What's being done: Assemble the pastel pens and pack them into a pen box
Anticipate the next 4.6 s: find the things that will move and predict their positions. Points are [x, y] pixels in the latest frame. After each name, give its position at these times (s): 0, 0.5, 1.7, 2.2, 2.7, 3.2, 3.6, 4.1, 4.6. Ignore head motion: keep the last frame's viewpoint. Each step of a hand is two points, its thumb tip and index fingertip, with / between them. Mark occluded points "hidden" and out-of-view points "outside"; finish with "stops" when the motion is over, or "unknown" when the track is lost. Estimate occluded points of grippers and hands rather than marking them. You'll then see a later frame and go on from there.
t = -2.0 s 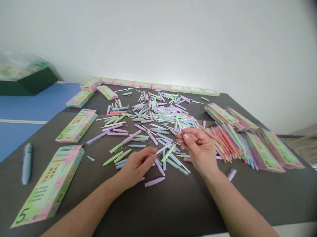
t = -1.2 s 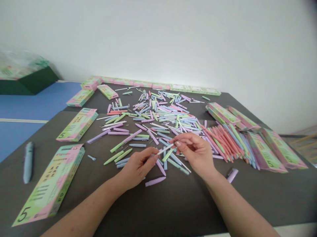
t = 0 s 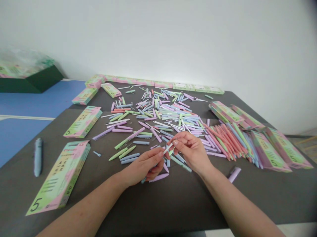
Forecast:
light blue pen body with white refill: [161, 156] [152, 151] [153, 150] [161, 151] [163, 152] [159, 160] [158, 165] [160, 165] [162, 156]
light blue pen barrel: [180, 158] [180, 158] [181, 149] [184, 136] [193, 136] [177, 148] [174, 152] [172, 154] [176, 146]
left hand: [163, 152]/[168, 161] [157, 145]/[157, 154] [156, 146]/[157, 155] [161, 152]/[160, 162] [163, 155]/[162, 165] [163, 158]/[166, 165] [167, 166]/[170, 161] [170, 168]/[170, 167] [166, 158]/[162, 168]
right hand: [174, 142]/[174, 141] [181, 145]/[180, 148] [180, 149]/[176, 147] [188, 139]/[184, 135] [190, 139]/[189, 136] [176, 153]/[174, 149] [174, 156]/[172, 153] [170, 160]/[169, 157] [174, 151]/[173, 147]

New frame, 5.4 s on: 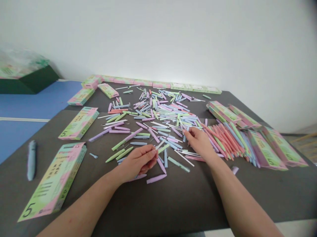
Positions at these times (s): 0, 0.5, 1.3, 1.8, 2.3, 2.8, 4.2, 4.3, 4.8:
light blue pen body with white refill: [156, 149] [152, 144] [152, 144] [152, 144] [153, 147] [158, 154] [159, 154] [160, 155] [158, 162]
light blue pen barrel: [175, 144] [175, 144] [175, 144] [175, 144] [175, 138] [189, 130] [176, 141] [173, 144] [173, 150]
left hand: [159, 151]/[155, 161] [156, 146]/[153, 155] [155, 146]/[152, 154] [155, 146]/[152, 155] [156, 149]/[152, 159] [161, 156]/[154, 166] [162, 157]/[157, 168] [161, 158]/[159, 167] [163, 167]/[166, 162]
right hand: [183, 131]/[187, 138] [176, 136]/[175, 135] [178, 138]/[176, 136] [177, 146]/[176, 146] [177, 141]/[174, 140] [187, 134]/[186, 132] [175, 149]/[178, 133] [173, 151]/[175, 139] [171, 156]/[173, 149]

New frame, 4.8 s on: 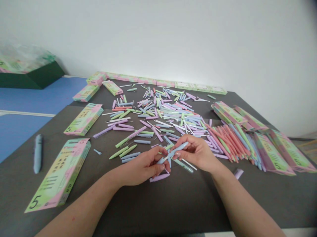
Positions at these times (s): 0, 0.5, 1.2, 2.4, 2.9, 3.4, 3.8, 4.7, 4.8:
light blue pen body with white refill: [161, 161] [162, 156] [160, 156] [163, 151] [163, 152] [163, 164] [163, 163] [180, 139] [180, 139]
light blue pen barrel: [178, 149] [180, 148] [177, 150] [202, 133] [190, 140] [186, 139] [185, 140] [201, 134] [201, 133]
left hand: [167, 166]/[170, 161] [167, 162]/[164, 159] [164, 160]/[165, 159] [164, 154]/[165, 158] [164, 156]/[170, 157] [168, 159]/[175, 153] [168, 158]/[170, 152] [163, 148]/[167, 158] [164, 150]/[166, 159]
right hand: [176, 155]/[178, 149] [177, 153]/[179, 148] [172, 155]/[175, 151] [201, 127]/[198, 133] [179, 142]/[175, 142] [178, 137]/[177, 142] [177, 137]/[177, 143] [187, 134]/[185, 134] [189, 133]/[186, 134]

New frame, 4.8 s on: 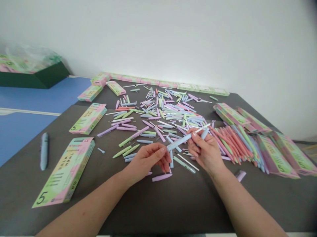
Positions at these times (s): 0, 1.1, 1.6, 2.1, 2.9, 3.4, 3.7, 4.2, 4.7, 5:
light blue pen body with white refill: [183, 140] [181, 141] [181, 141] [180, 141] [175, 141] [173, 145] stops
light blue pen barrel: [205, 134] [204, 136] [202, 137] [201, 135] [193, 139] [209, 135] [207, 134] [203, 137] [198, 139] [197, 139]
left hand: [167, 150]/[169, 159] [169, 153]/[167, 159] [165, 155]/[165, 158] [163, 151]/[161, 156] [167, 152]/[167, 150] [164, 152]/[166, 150] [164, 151]/[166, 151] [161, 150]/[163, 149] [164, 151]/[161, 150] [164, 153]/[160, 151]
right hand: [192, 134]/[189, 134] [190, 135]/[187, 134] [188, 135]/[186, 136] [189, 134]/[186, 135] [183, 137]/[180, 134] [195, 132]/[193, 133] [193, 133]/[190, 134] [189, 135]/[188, 137] [184, 138]/[182, 136] [184, 139]/[180, 139]

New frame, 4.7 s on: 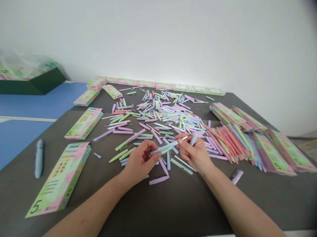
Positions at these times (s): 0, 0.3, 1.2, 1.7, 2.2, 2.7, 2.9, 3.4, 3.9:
light blue pen body with white refill: [167, 146] [167, 147] [171, 142] [171, 141] [170, 141] [170, 141] [171, 140] [164, 148] [165, 149]
left hand: [160, 154]/[157, 153] [160, 155]/[156, 154] [153, 149]/[155, 145] [153, 148]/[154, 147] [153, 150]/[154, 151] [155, 146]/[154, 149] [155, 146]/[154, 146] [161, 154]/[164, 151] [160, 155]/[162, 153]

